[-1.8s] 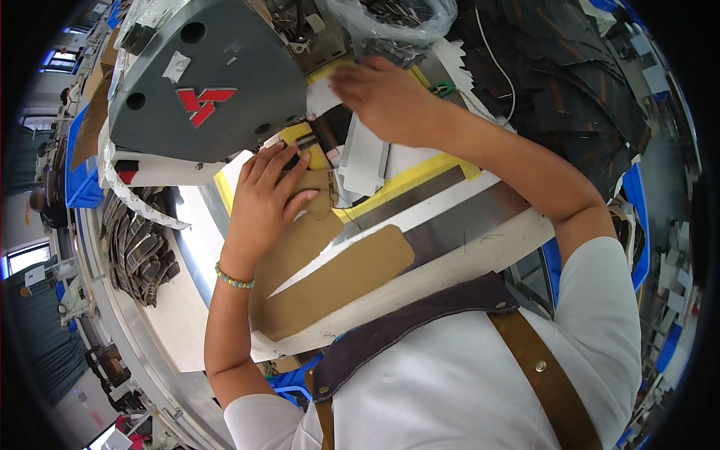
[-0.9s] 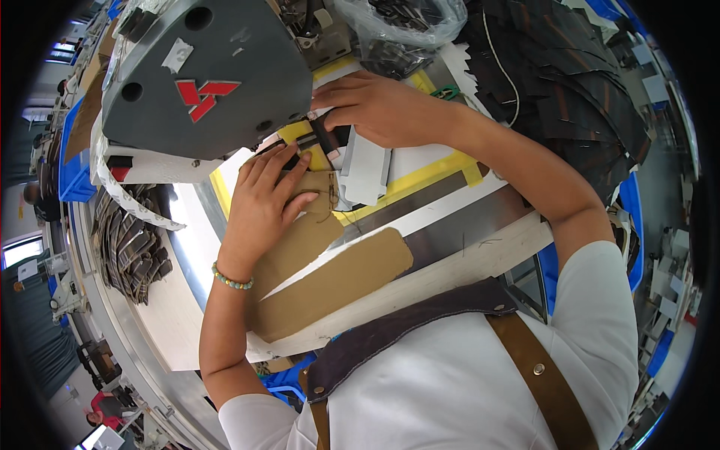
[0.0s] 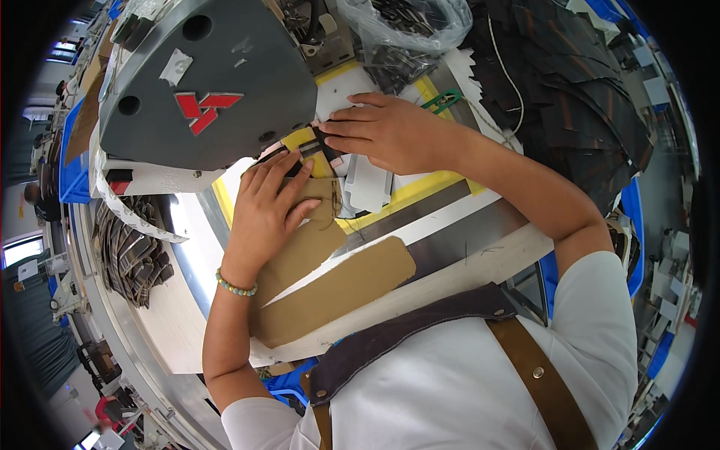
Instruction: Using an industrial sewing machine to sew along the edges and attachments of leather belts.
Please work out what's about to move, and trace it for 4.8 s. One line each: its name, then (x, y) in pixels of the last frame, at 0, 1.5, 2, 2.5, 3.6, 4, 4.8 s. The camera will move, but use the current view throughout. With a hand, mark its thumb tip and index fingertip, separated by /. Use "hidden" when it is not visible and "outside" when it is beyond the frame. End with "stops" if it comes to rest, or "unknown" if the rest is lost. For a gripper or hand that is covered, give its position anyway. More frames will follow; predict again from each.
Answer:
left hand: (316, 203)/(310, 164) (309, 194)/(300, 154) (315, 194)/(308, 146) (329, 186)/(324, 148) (330, 180)/(317, 138) stops
right hand: (366, 151)/(330, 141) (357, 144)/(330, 133) (350, 147)/(325, 136) (355, 143)/(334, 134) (347, 149)/(331, 139) (354, 146)/(329, 136) (356, 146)/(329, 128)

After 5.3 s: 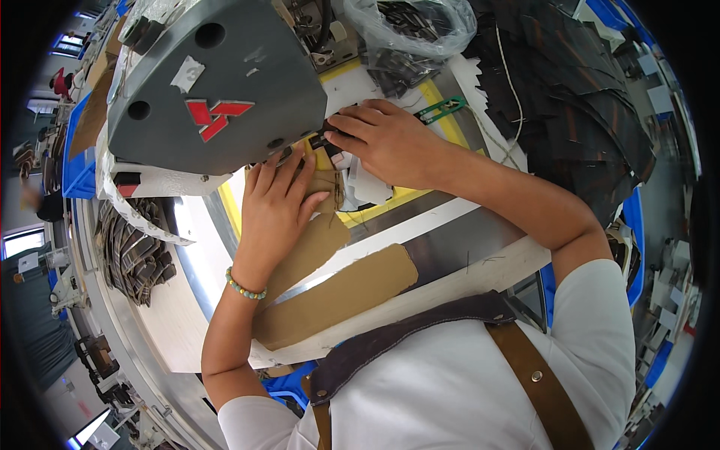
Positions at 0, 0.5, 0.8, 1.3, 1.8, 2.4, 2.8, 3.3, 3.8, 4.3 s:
dark leather strap assembly with tan and white flaps: (334, 155) (333, 152) (330, 146) (328, 140) (328, 154) (333, 154) (332, 154) (333, 153) (331, 149) (332, 163)
right hand: (361, 155)/(333, 136) (358, 151)/(333, 132) (357, 144)/(332, 126) (359, 136)/(339, 128) (355, 158)/(329, 148) (361, 149)/(332, 131) stops

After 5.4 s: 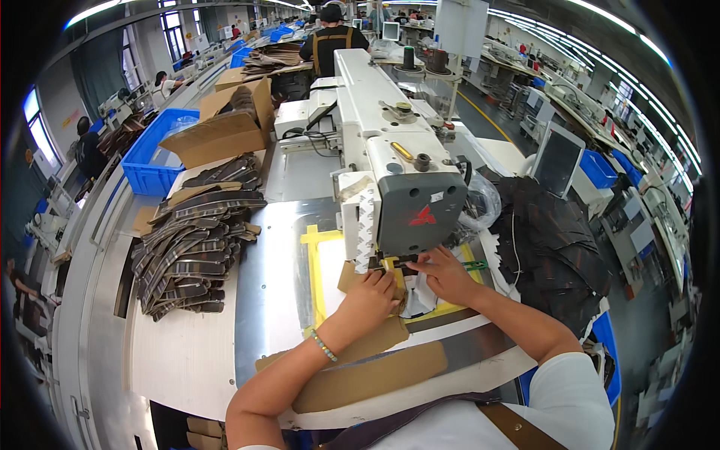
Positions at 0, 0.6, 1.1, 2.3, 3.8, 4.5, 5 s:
dark leather strap assembly with tan and white flaps: (405, 277) (381, 262) (381, 268) (385, 272) (380, 280) (378, 283) (385, 339)
left hand: (395, 303)/(393, 281) (385, 296)/(386, 277) (384, 296)/(389, 277) (383, 296)/(389, 276) (365, 269)/(355, 263) (364, 277)/(357, 269) (378, 334)/(375, 335)
right hand: (430, 275)/(411, 267) (419, 271)/(404, 264) (421, 272)/(404, 265) (423, 273)/(406, 266) (419, 274)/(406, 270) (416, 278)/(406, 268) (444, 322)/(429, 310)

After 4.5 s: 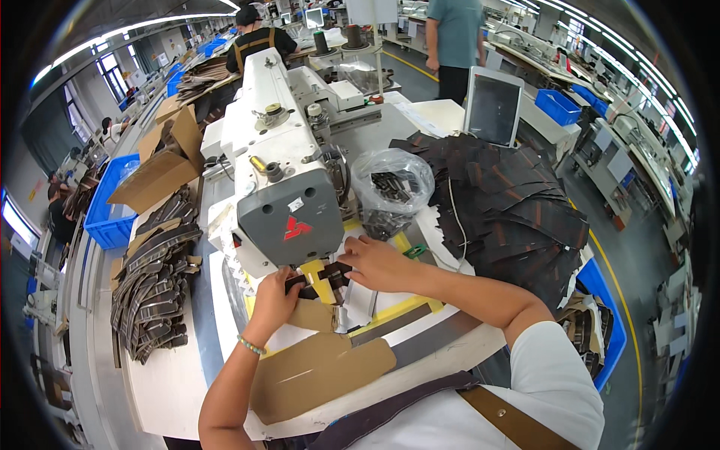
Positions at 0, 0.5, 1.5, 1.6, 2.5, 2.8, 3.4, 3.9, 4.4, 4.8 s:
dark leather strap assembly with tan and white flaps: (328, 281) (344, 338) (331, 311) (332, 314) (341, 299) (345, 296) (342, 283) (477, 286) (581, 335) (581, 335)
left hand: (300, 283)/(292, 277) (318, 340)/(317, 341) (302, 316)/(301, 308) (304, 316)/(303, 308) (329, 314)/(328, 290) (342, 314)/(339, 296) (340, 289)/(341, 293) (306, 314)/(311, 306) (306, 345)/(309, 333) (345, 377)/(334, 332)
right hand: (354, 273)/(341, 265) (381, 319)/(364, 307) (354, 289)/(354, 280) (356, 287)/(357, 278) (366, 308)/(342, 280) (362, 313)/(329, 275) (358, 297)/(329, 262) (562, 242)/(554, 213) (643, 271)/(646, 272) (404, 340)/(395, 320)

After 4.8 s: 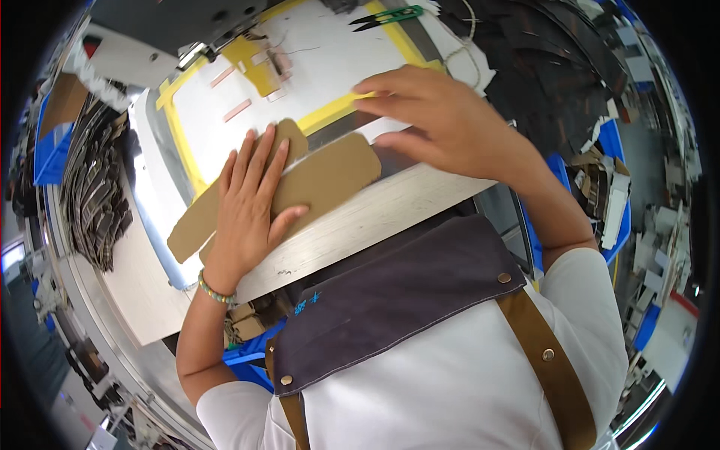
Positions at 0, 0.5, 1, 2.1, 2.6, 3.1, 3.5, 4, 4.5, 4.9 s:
tan lining strip: (231, 193) (224, 172) (224, 164) (197, 169) (209, 134) (219, 120) (217, 112) (209, 112) (190, 118) (187, 122)
left hand: (307, 203)/(281, 138) (239, 164)/(220, 134) (199, 187)/(188, 176) (210, 158)/(199, 148) (222, 107)/(222, 102) (230, 92)/(228, 90) (234, 88)/(230, 87) (233, 117)/(230, 86) (145, 157)/(139, 146) (77, 167)/(76, 155)
right hand: (385, 136)/(368, 104) (291, 126)/(290, 108) (288, 124)/(294, 115) (306, 58)/(292, 26) (313, 53)/(299, 37) (314, 52)/(298, 35) (305, 83)/(287, 70) (304, 97)/(281, 82) (317, 87)/(290, 71) (315, 60)/(292, 51)

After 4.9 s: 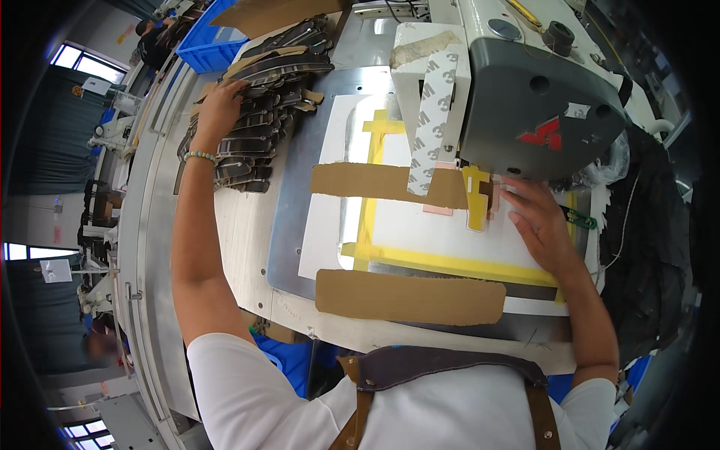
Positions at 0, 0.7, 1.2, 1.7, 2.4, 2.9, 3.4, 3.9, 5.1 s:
dark plaid leather strap: (268, 72) (261, 61) (259, 63) (333, 190) (410, 306) (407, 298) (415, 181) (434, 186) (439, 183)
left hand: (242, 93)/(247, 81) (260, 79)/(257, 77) (269, 74)/(267, 68) (288, 182)/(295, 159) (411, 299)/(407, 289) (413, 278)/(416, 272) (405, 162)/(403, 159) (425, 224)/(447, 192) (434, 235)/(446, 183)
right hand: (515, 217)/(507, 195) (512, 216)/(504, 199) (511, 215)/(502, 200) (507, 246)/(497, 214) (472, 319)/(465, 294) (441, 292)/(436, 263) (520, 195)/(512, 186) (499, 226)/(492, 198) (486, 238)/(485, 198)

